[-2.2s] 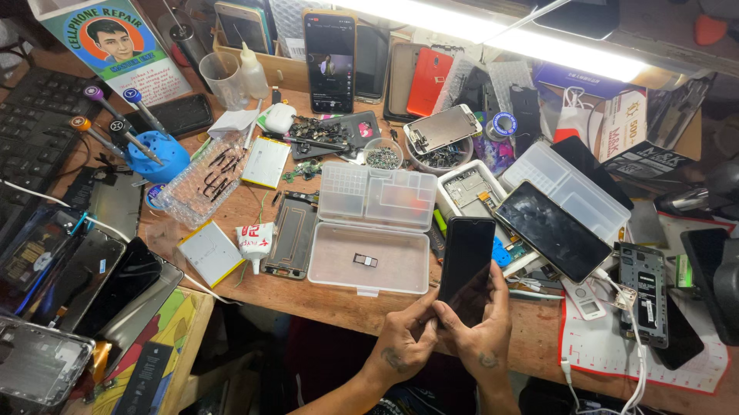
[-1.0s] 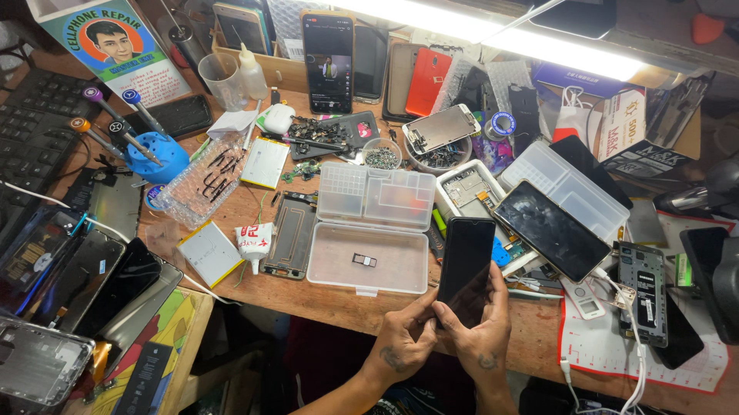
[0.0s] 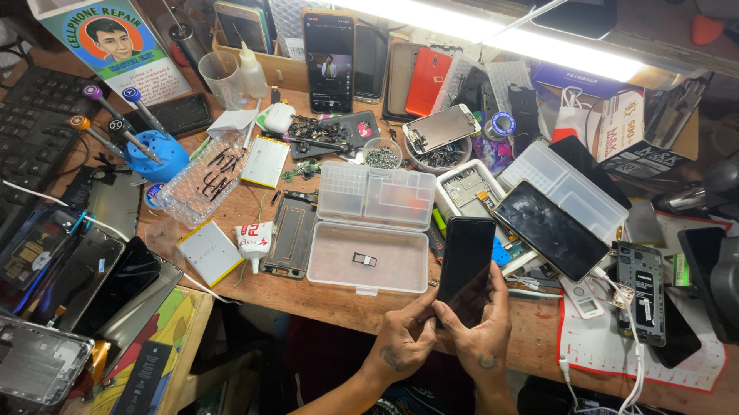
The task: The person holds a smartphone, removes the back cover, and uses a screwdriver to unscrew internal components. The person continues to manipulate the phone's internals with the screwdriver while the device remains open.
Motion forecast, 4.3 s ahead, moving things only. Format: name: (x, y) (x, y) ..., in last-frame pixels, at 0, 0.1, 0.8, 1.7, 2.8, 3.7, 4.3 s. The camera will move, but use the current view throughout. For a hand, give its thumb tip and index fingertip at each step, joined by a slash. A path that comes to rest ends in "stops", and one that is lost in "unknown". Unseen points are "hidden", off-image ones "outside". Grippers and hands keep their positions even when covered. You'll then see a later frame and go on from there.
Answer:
black smartphone: (466, 270) (467, 270) (467, 271) (437, 292) (434, 294) (436, 308) (434, 309)
left hand: (431, 322)/(436, 287) (431, 323)/(436, 286) (432, 324)/(436, 287) (399, 281)/(407, 249) (384, 296)/(394, 261) (391, 290)/(410, 281) (392, 277)/(409, 282)
right hand: (439, 302)/(490, 263) (440, 302)/(490, 263) (443, 302)/(489, 263) (415, 335)/(456, 274) (427, 336)/(446, 268) (444, 348)/(448, 278) (443, 345)/(441, 279)

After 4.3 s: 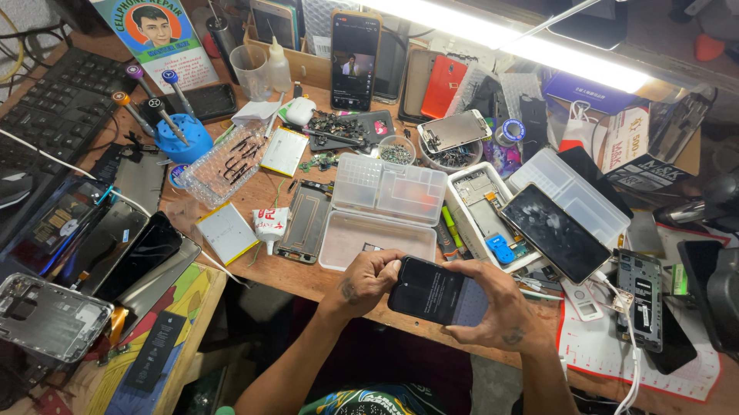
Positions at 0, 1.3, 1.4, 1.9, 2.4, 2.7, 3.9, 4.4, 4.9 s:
black smartphone: (440, 295) (431, 261) (430, 260) (431, 256) (436, 230) (434, 229) (444, 226) stops
left hand: (402, 262)/(417, 269) (386, 253)/(411, 239) (383, 251)/(409, 238) (384, 244)/(409, 232) (437, 291)/(431, 249) (433, 290)/(431, 246) (441, 290)/(440, 247) (435, 289)/(435, 242) (432, 289)/(434, 244)
right hand: (447, 331)/(449, 267) (413, 291)/(439, 235) (412, 289)/(438, 235) (412, 279)/(436, 230) (422, 223)/(441, 206) (420, 220)/(442, 206) (444, 208)/(454, 200) (444, 206)/(458, 201) (437, 206)/(456, 199)

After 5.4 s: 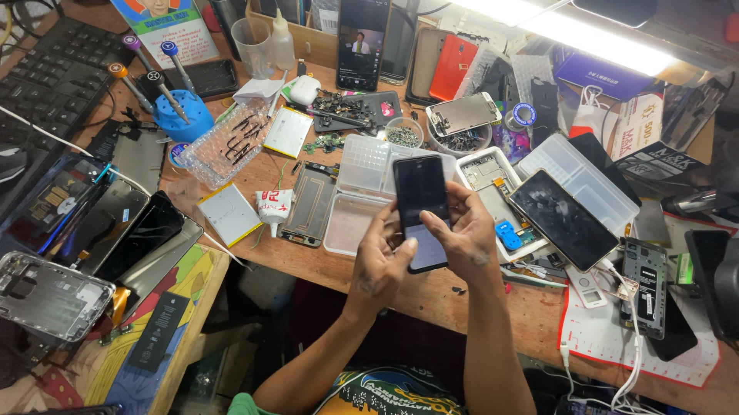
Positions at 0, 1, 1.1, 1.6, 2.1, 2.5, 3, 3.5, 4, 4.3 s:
black smartphone: (423, 212) (370, 200) (370, 201) (376, 199) (375, 198) (374, 200) (377, 202) (409, 217) (429, 207) (431, 205)
left hand: (410, 245)/(399, 205) (404, 207)/(366, 185) (405, 206)/(362, 178) (420, 218)/(357, 177) (413, 227)/(343, 175) (411, 231)/(348, 176) (411, 231)/(355, 175) (413, 237)/(388, 178) (417, 271)/(419, 216) (413, 274)/(409, 212)
right hand: (423, 216)/(439, 184) (421, 256)/(422, 232) (422, 256)/(420, 231) (422, 255)/(430, 226) (418, 256)/(425, 228) (415, 257)/(424, 227) (413, 258)/(421, 227) (418, 238)/(432, 195) (422, 220)/(428, 193) (415, 217)/(428, 196)

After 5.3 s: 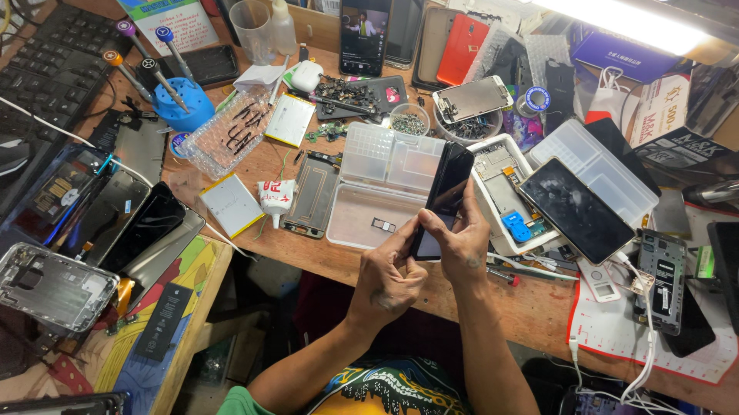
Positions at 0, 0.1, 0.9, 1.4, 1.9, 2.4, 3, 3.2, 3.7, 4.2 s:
black smartphone: (442, 201) (444, 201) (451, 196) (452, 200) (449, 199) (443, 212) (430, 226) (425, 228) (429, 231) (429, 233)
left hand: (421, 276)/(418, 214) (420, 273)/(418, 217) (421, 249)/(423, 216) (415, 242)/(417, 219) (416, 251)/(422, 216) (417, 257)/(426, 213) (407, 184)/(419, 176) (396, 182)/(411, 180) (434, 234)/(418, 179) (426, 236)/(408, 187)
right hand: (422, 212)/(453, 169) (422, 213)/(454, 168) (447, 199)/(454, 194) (440, 199)/(457, 186) (431, 210)/(453, 188) (429, 227)/(447, 175) (407, 254)/(446, 182) (405, 257)/(446, 183) (432, 247)/(438, 186) (438, 242)/(413, 199)

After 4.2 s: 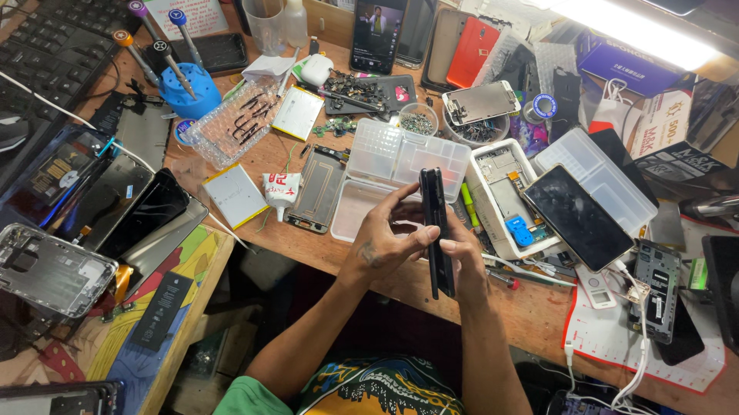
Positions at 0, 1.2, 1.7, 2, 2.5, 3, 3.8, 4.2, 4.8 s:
black smartphone: (435, 233) (426, 224) (404, 207) (400, 205) (409, 199) (413, 204) (400, 213) (414, 222) (409, 226)
dark phone back cover: hidden (426, 224) (404, 207) (402, 205) (410, 199) (415, 201) (417, 209) (434, 224) (412, 226)
left hand: (434, 236)/(415, 185) (391, 206)/(434, 202) (384, 187)/(401, 170) (391, 184)/(385, 166) (423, 196)/(380, 172) (439, 213)/(388, 170) (422, 215)/(414, 190) (444, 234)/(429, 208) (413, 226)/(418, 200)
right hand: (446, 241)/(420, 198) (453, 219)/(451, 202) (423, 273)/(429, 238) (429, 265)/(433, 240) (445, 253)/(455, 235) (448, 255)/(457, 237) (433, 272)/(447, 254) (513, 240)/(467, 260) (438, 233)/(445, 216)

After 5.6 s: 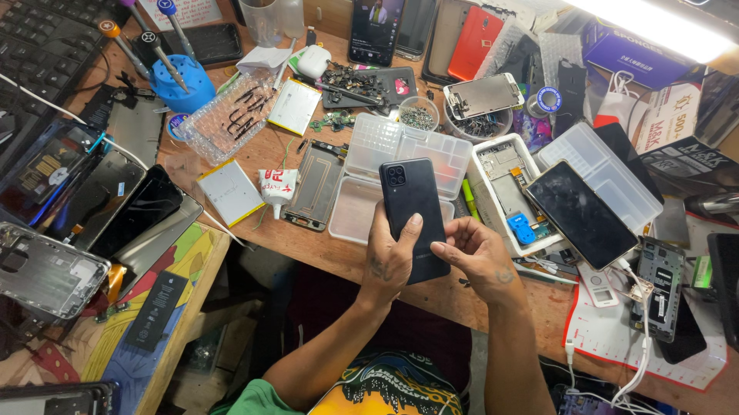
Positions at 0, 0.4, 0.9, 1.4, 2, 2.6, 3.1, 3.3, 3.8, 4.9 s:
black smartphone: (415, 220) (420, 222) (433, 233) (436, 245) (437, 250) (436, 235) (446, 239) (469, 238) (486, 251) (435, 245)
dark phone back cover: (416, 220) (420, 220) (405, 239) (408, 250) (411, 252) (392, 246) (390, 248) (377, 241) (386, 227) (391, 213)
left hand: (417, 217)/(413, 200) (439, 226)/(418, 202) (420, 241)/(424, 205) (415, 248)/(429, 211) (421, 251)/(432, 213) (389, 245)/(424, 225) (384, 250)/(416, 225) (368, 237)/(391, 201) (371, 230)/(374, 210) (429, 253)/(442, 231)
right hand: (437, 247)/(444, 232) (444, 253)/(451, 237) (506, 228)/(471, 260) (478, 221)/(460, 257) (464, 174)/(445, 225) (450, 260)/(452, 220) (461, 264)/(462, 225) (483, 265)/(487, 228) (500, 278)/(505, 241) (448, 276)/(453, 234)

